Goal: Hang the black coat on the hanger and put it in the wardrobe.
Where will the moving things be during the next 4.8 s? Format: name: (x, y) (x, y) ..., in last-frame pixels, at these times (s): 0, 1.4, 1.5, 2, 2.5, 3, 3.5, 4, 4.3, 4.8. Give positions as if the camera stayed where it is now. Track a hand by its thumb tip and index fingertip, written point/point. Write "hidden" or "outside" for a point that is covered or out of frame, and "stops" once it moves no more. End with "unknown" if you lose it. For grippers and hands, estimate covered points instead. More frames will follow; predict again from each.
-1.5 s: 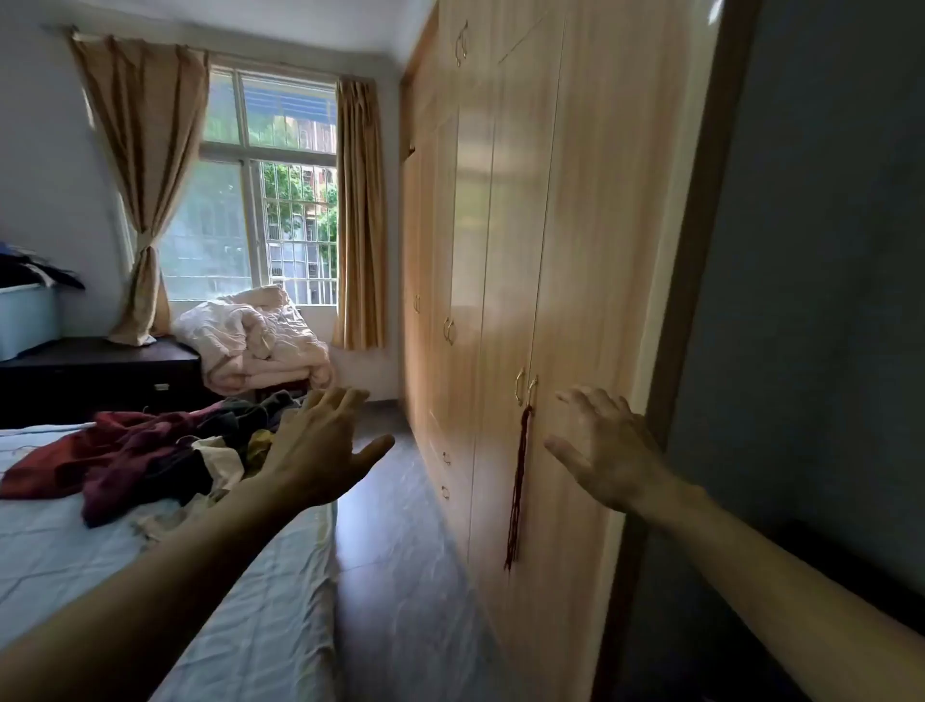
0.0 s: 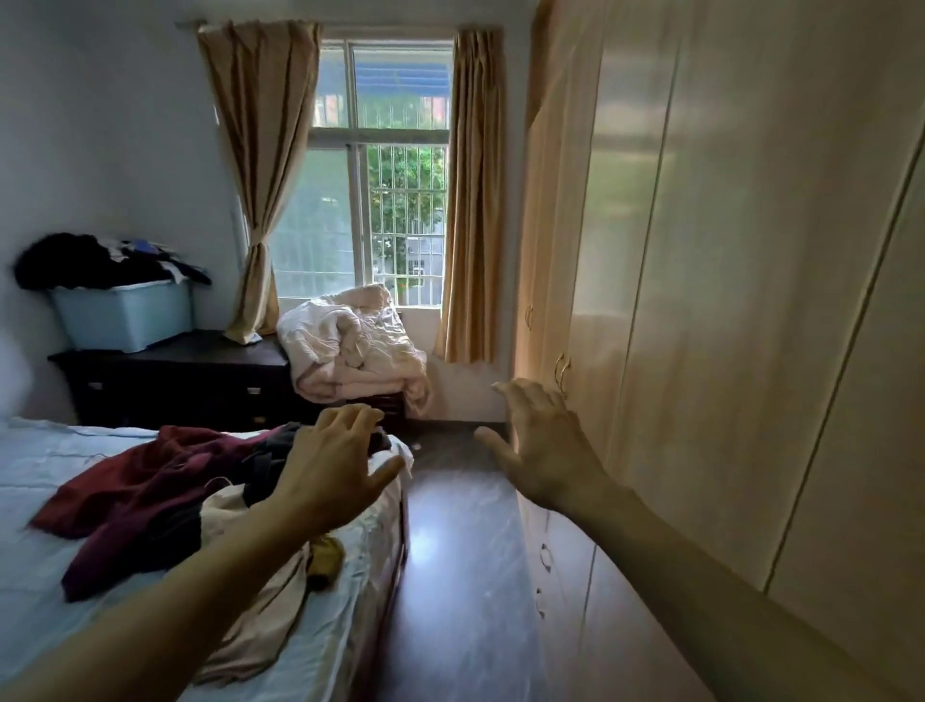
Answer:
left hand: (403, 459)/(380, 412) (397, 355)/(382, 345) (392, 351)/(377, 342) (360, 345)/(345, 339) (327, 350)/(309, 348) (306, 358)/(288, 360) (263, 410)/(248, 418) (260, 446)/(242, 456) (275, 464)/(248, 473) (283, 476)/(260, 479)
right hand: (476, 427)/(494, 381) (427, 345)/(427, 334) (421, 341)/(420, 331) (384, 333)/(380, 325) (348, 336)/(340, 330) (318, 338)/(307, 336) (274, 378)/(262, 379) (259, 421)/(244, 423) (269, 447)/(250, 452) (284, 470)/(256, 473)

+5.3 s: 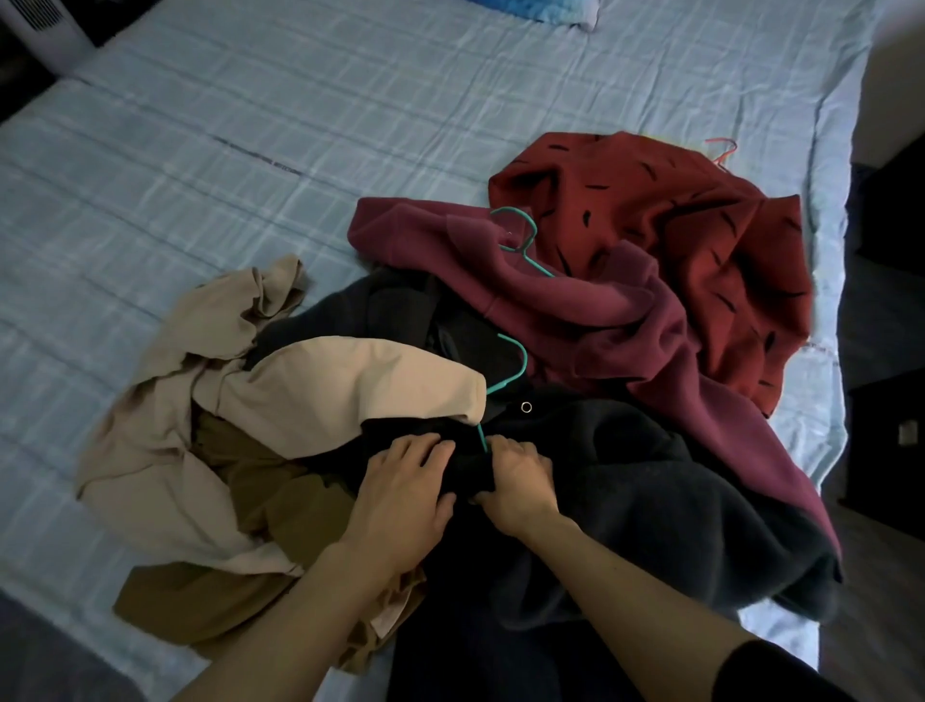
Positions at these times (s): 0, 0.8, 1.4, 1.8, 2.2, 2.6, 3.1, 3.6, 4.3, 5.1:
black coat: (564, 507) (554, 502) (508, 476) (495, 457) (512, 463) (523, 464) (543, 491) outside hidden hidden
teal clothes hanger: (491, 389) (481, 366) (439, 361) (456, 341) (512, 335) (552, 323) (708, 311) hidden hidden hidden
beige garment: (224, 405) (216, 407) (174, 436) (144, 404) stops
left hand: (454, 485)/(452, 434) (438, 402)/(419, 379) (279, 520)/(258, 503) (328, 395)/(342, 355) (386, 329)/(419, 271) (398, 341)/(440, 311) (372, 423)/(467, 333) unknown
right hand: (472, 493)/(487, 444) (510, 464)/(506, 431) (494, 461)/(481, 422) (525, 455)/(503, 416) (595, 465)/(562, 416) (649, 461)/(607, 400) outside/(880, 432) unknown

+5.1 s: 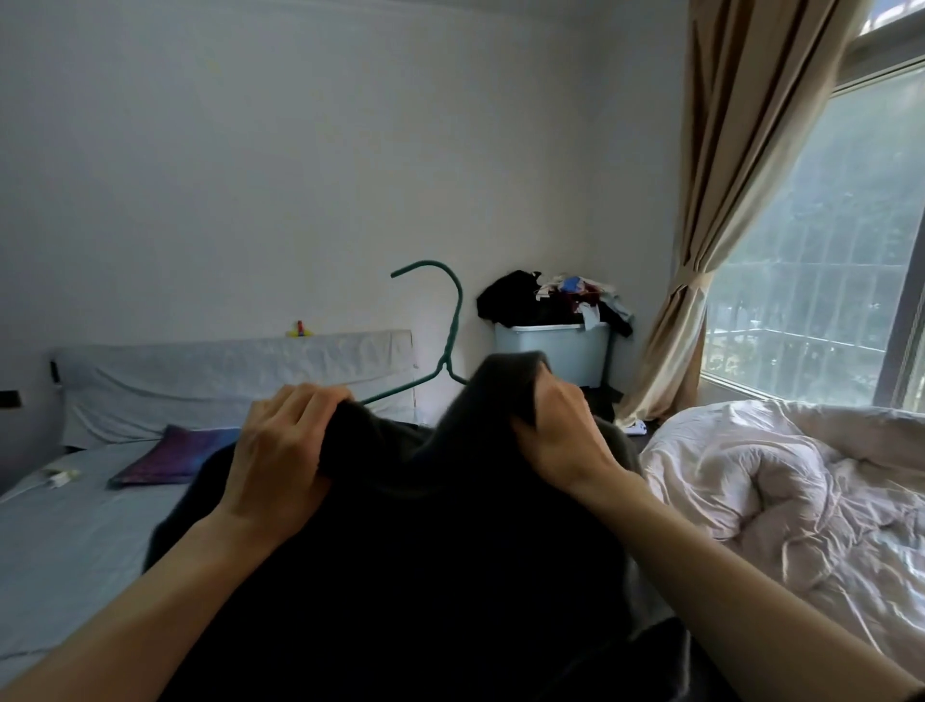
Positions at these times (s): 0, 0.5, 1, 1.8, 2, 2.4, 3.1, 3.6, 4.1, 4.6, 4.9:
black coat: (426, 564) (432, 560) (441, 566) (439, 574) (440, 579) (445, 592) (454, 613) (456, 615) (458, 634) (471, 619) (474, 615)
teal clothes hanger: (447, 356) (452, 364) (509, 370) (539, 379) (544, 383) (544, 394) (539, 408) (538, 417) (534, 427) stops
left hand: (337, 447)/(346, 406) (346, 446)/(352, 410) (391, 445)/(421, 405) (318, 432)/(331, 424) (321, 446)/(331, 440) (328, 450)/(333, 453) (347, 463)/(339, 475) (363, 486)/(392, 473) (386, 496)/(398, 492) (481, 452)/(493, 449) (451, 445)/(449, 435)
right hand: (504, 407)/(512, 380) (505, 407)/(506, 394) (513, 411)/(513, 405) (539, 419)/(542, 412) (546, 424)/(547, 416) (543, 432)/(544, 422) (542, 453)/(541, 439) (538, 461)/(538, 448) (534, 470)/(535, 458) (528, 470)/(525, 456) (533, 472)/(534, 458)

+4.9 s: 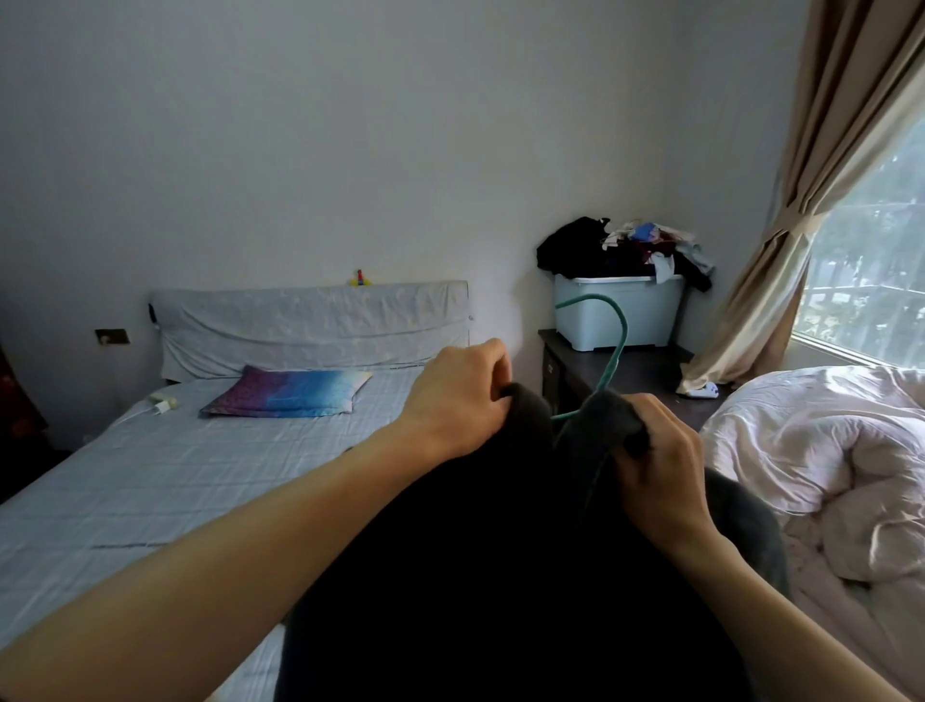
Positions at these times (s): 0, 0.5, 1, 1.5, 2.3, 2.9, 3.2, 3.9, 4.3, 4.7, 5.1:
black coat: (528, 564) (514, 567) (532, 555) (553, 563) (542, 562) (911, 575) outside hidden hidden hidden hidden
teal clothes hanger: (606, 378) (594, 366) (640, 359) (632, 363) (626, 372) outside outside hidden hidden hidden hidden
left hand: (510, 391)/(508, 381) (457, 418)/(458, 400) (524, 392)/(542, 327) (569, 439)/(554, 393) (536, 429)/(529, 385) outside outside unknown
right hand: (599, 425)/(601, 411) (591, 411)/(590, 399) (633, 410)/(627, 397) (623, 414)/(624, 398) (619, 435)/(639, 415) outside outside unknown

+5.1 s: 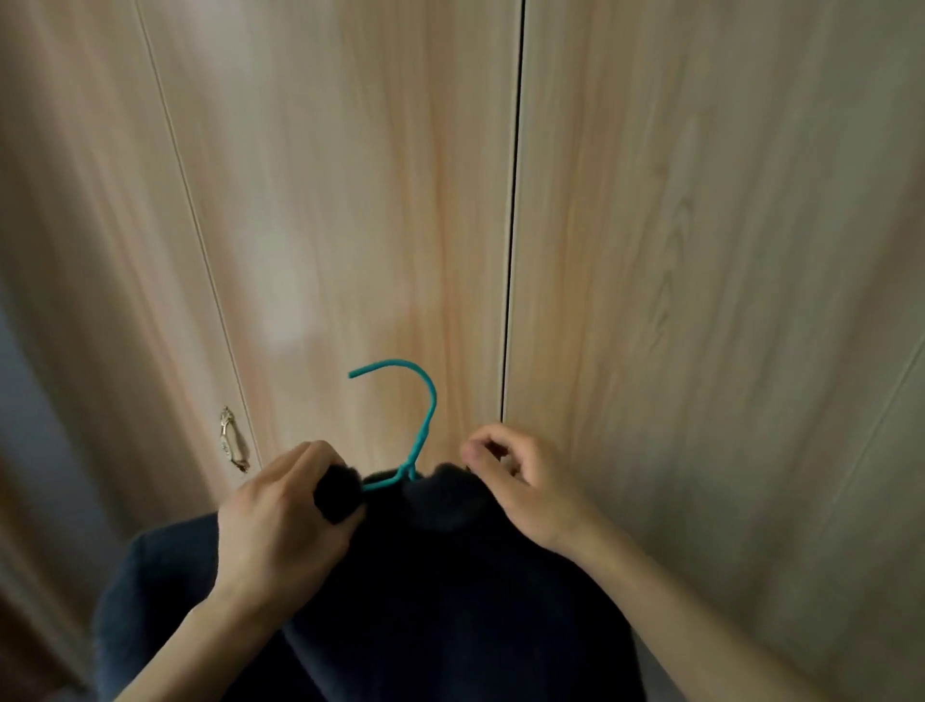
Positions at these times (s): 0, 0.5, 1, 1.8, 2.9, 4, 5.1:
black coat: (412, 593) (409, 610) (319, 698) outside hidden outside outside
teal clothes hanger: (410, 463) (412, 504) (362, 562) outside hidden outside (634, 683)
wooden wardrobe door: (708, 275) (690, 316) (756, 359) (871, 386) outside stops
wooden wardrobe door: (354, 239) (354, 239) (354, 239) (354, 239) (354, 239) (354, 239) (369, 305)
left hand: (360, 510)/(340, 489) (367, 533)/(351, 520) (303, 591)/(281, 570) outside outside outside (513, 473)/(501, 440)
right hand: (458, 447)/(461, 461) (484, 496)/(499, 453) (490, 532)/(484, 461) outside unknown

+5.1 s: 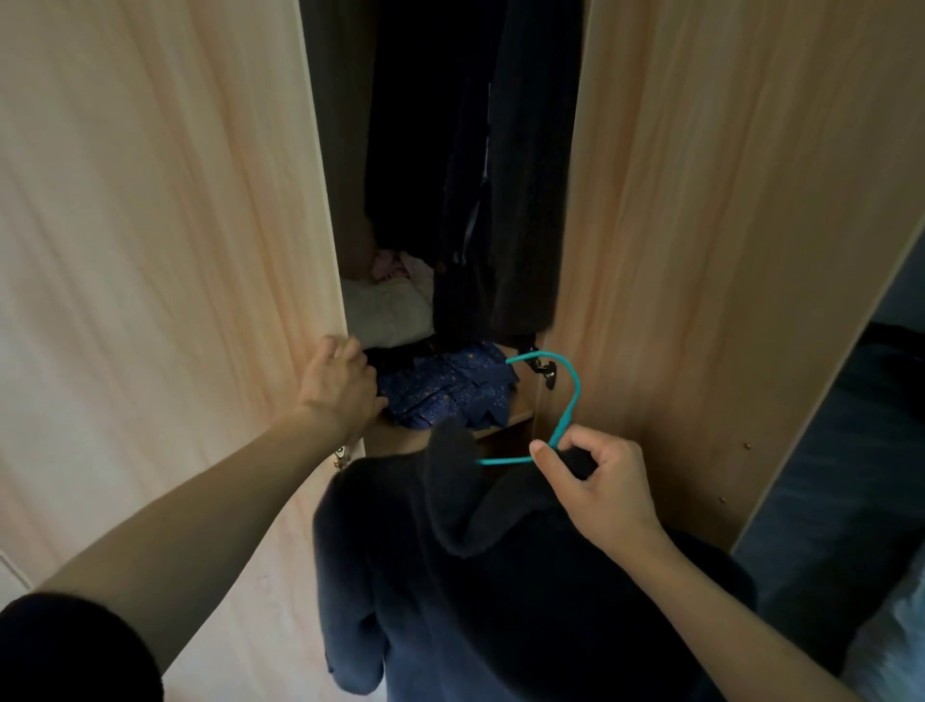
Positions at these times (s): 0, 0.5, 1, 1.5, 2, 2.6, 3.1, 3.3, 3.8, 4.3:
black coat: (499, 586) outside outside outside outside outside outside outside outside outside
teal clothes hanger: (555, 439) (658, 504) (784, 660) outside outside outside outside outside outside outside
wooden wardrobe door: (166, 275) (106, 300) outside outside outside hidden hidden hidden hidden hidden
left hand: (388, 394)/(361, 376) (375, 466)/(375, 430) (319, 673)/(325, 574) outside outside outside outside outside outside outside
right hand: (535, 441)/(548, 465) (641, 511)/(650, 538) (756, 671)/outside outside outside outside outside outside outside outside

